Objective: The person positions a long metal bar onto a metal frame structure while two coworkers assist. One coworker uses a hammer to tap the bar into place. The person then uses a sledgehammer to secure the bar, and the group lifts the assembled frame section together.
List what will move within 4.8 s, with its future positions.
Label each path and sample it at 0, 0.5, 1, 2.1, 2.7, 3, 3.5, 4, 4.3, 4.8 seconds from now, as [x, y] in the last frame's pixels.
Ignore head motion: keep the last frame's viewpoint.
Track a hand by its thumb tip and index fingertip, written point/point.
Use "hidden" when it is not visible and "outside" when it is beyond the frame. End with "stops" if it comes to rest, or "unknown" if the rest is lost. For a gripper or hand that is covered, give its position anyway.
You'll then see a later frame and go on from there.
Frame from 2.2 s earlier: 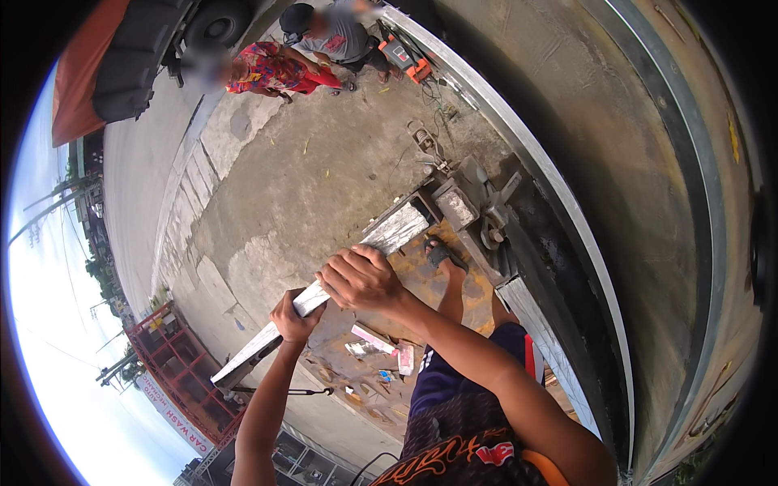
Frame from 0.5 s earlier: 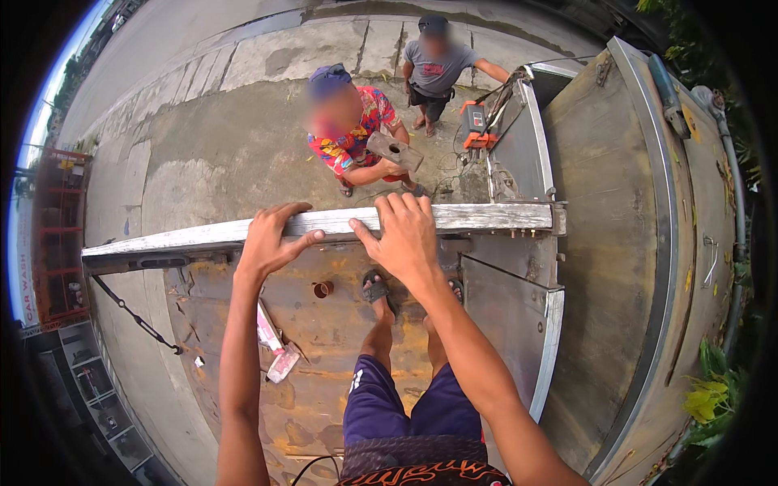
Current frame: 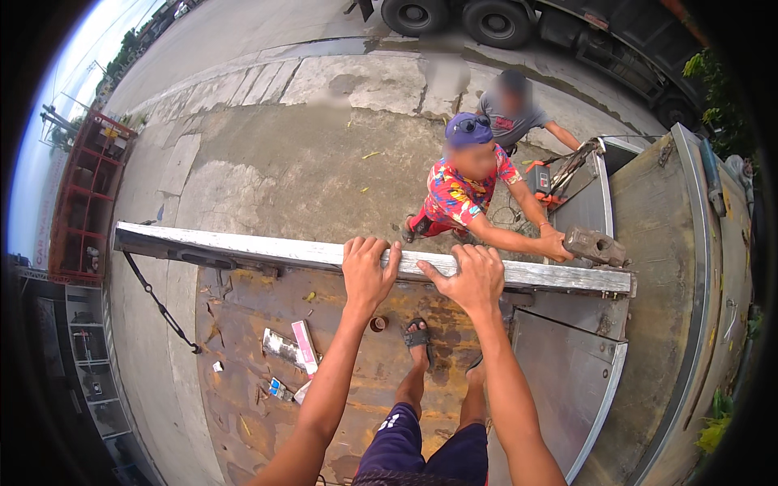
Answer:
long silver metal gate panel: [395, 264] [406, 265] [446, 267] [458, 268] stops
left hand: [396, 245]/[386, 251] [398, 245]/[388, 251] [385, 242]/[379, 250] [379, 241]/[372, 247] stops
right hand: [419, 267]/[456, 259] [425, 260]/[456, 259] [394, 257]/[403, 252] stops

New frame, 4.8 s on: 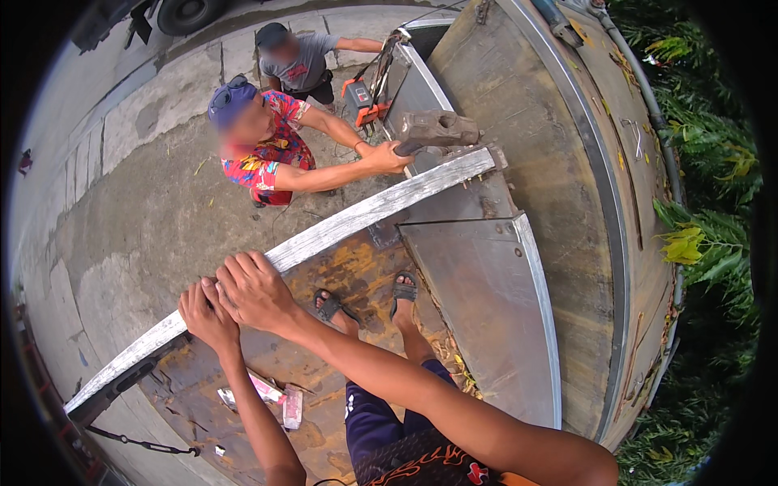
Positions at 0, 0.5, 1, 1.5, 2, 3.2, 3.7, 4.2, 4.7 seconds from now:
long silver metal gate panel: [292, 252] [292, 252] [317, 238] [297, 232] [284, 239] [258, 234] [262, 234] [291, 238] [347, 266]
left hand: [206, 279]/[210, 287] [206, 281]/[209, 288] [236, 277]/[216, 286] [231, 268]/[199, 275] [219, 268]/[197, 275] [192, 265]/[165, 260] [198, 263]/[174, 266] [218, 273]/[199, 281] [243, 296]/[216, 295]
right hand: [219, 288]/[231, 277] [223, 292]/[231, 279] [367, 195]/[378, 189] [351, 181]/[362, 184] [341, 184]/[352, 182] [320, 182]/[336, 173] [322, 179]/[337, 173] [491, 182]/[485, 176] [481, 131]/[477, 142]

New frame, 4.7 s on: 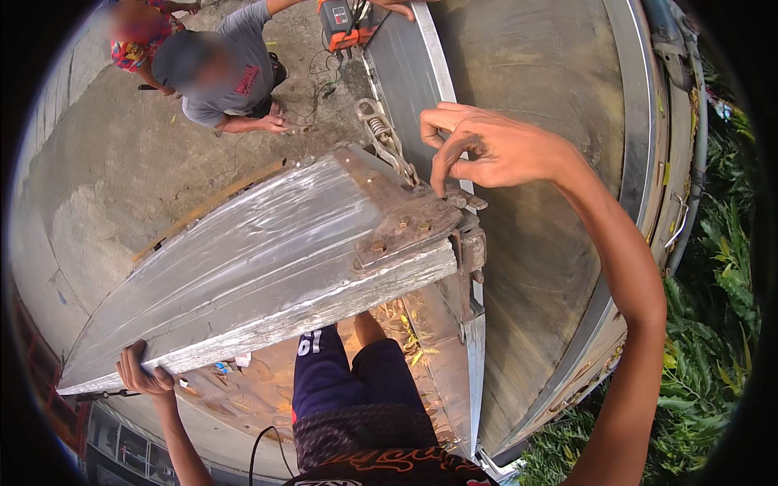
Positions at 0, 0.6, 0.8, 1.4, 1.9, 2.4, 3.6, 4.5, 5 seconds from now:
long silver metal gate panel: [261, 292] [268, 299] [268, 298] [265, 294] [238, 287] [231, 284] [253, 288] stops
right hand: [463, 174]/[451, 187] [456, 179]/[456, 184] [455, 180]/[454, 177] [508, 136]/[499, 139] [450, 339]/[470, 317] [229, 282]/[258, 241] [285, 381]/[285, 379] [173, 353]/[193, 315] [172, 342]/[197, 319]

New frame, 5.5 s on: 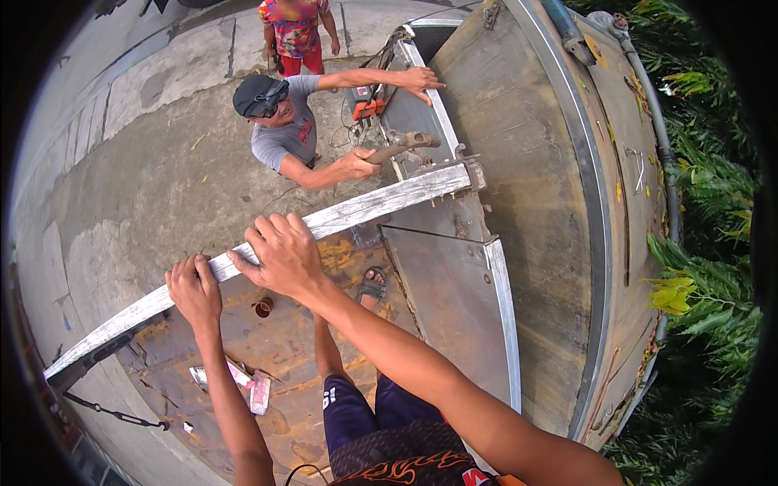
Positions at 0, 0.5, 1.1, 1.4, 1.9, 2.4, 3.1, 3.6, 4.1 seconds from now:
long silver metal gate panel: [316, 226] [316, 226] [315, 225] [316, 226] [317, 225] [316, 226] [245, 256] [249, 252] [245, 260]
left hand: [196, 256]/[202, 261] [196, 256]/[202, 261] [196, 256]/[202, 262] [196, 256]/[202, 262] [196, 256]/[203, 261] [196, 256]/[203, 261] [218, 254]/[213, 265] [246, 282]/[229, 260] [245, 288]/[233, 261]
right hand: [231, 254]/[260, 243] [231, 253]/[261, 243] [231, 252]/[260, 243] [232, 252]/[260, 243] [232, 252]/[260, 241] [233, 251]/[260, 243] [448, 235]/[477, 203] [476, 272]/[501, 269] [475, 273]/[503, 271]

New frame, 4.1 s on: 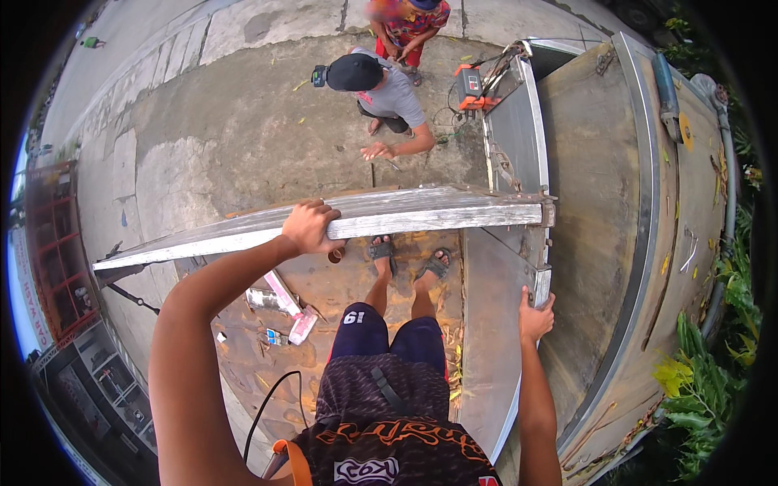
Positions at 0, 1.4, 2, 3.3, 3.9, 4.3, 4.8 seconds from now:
long silver metal gate panel: [345, 220] [364, 215] [273, 232] [248, 232] [266, 228] [271, 231] [275, 231]
left hand: [339, 243]/[334, 217] [333, 240]/[333, 216] [356, 213]/[333, 196] [244, 212]/[241, 214] [240, 222]/[239, 225] [242, 227]/[240, 230] [245, 232]/[241, 231]
right hand: [525, 287]/[548, 294] [520, 288]/[544, 294] [364, 238]/[360, 206] [274, 230]/[272, 211] [273, 234]/[268, 218] [279, 237]/[273, 219] [276, 241]/[271, 223]

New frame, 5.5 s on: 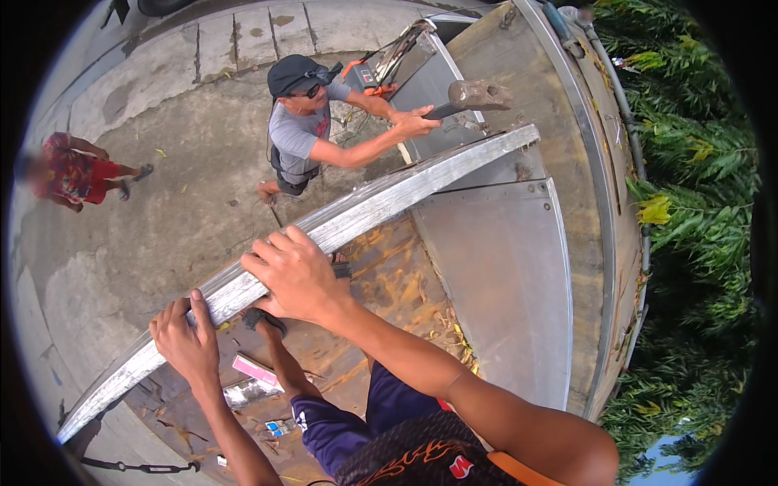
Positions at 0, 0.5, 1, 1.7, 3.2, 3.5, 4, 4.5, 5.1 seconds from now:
long silver metal gate panel: [282, 260] [281, 262] [283, 261] [296, 246] [301, 241] [302, 241] [305, 238] stops

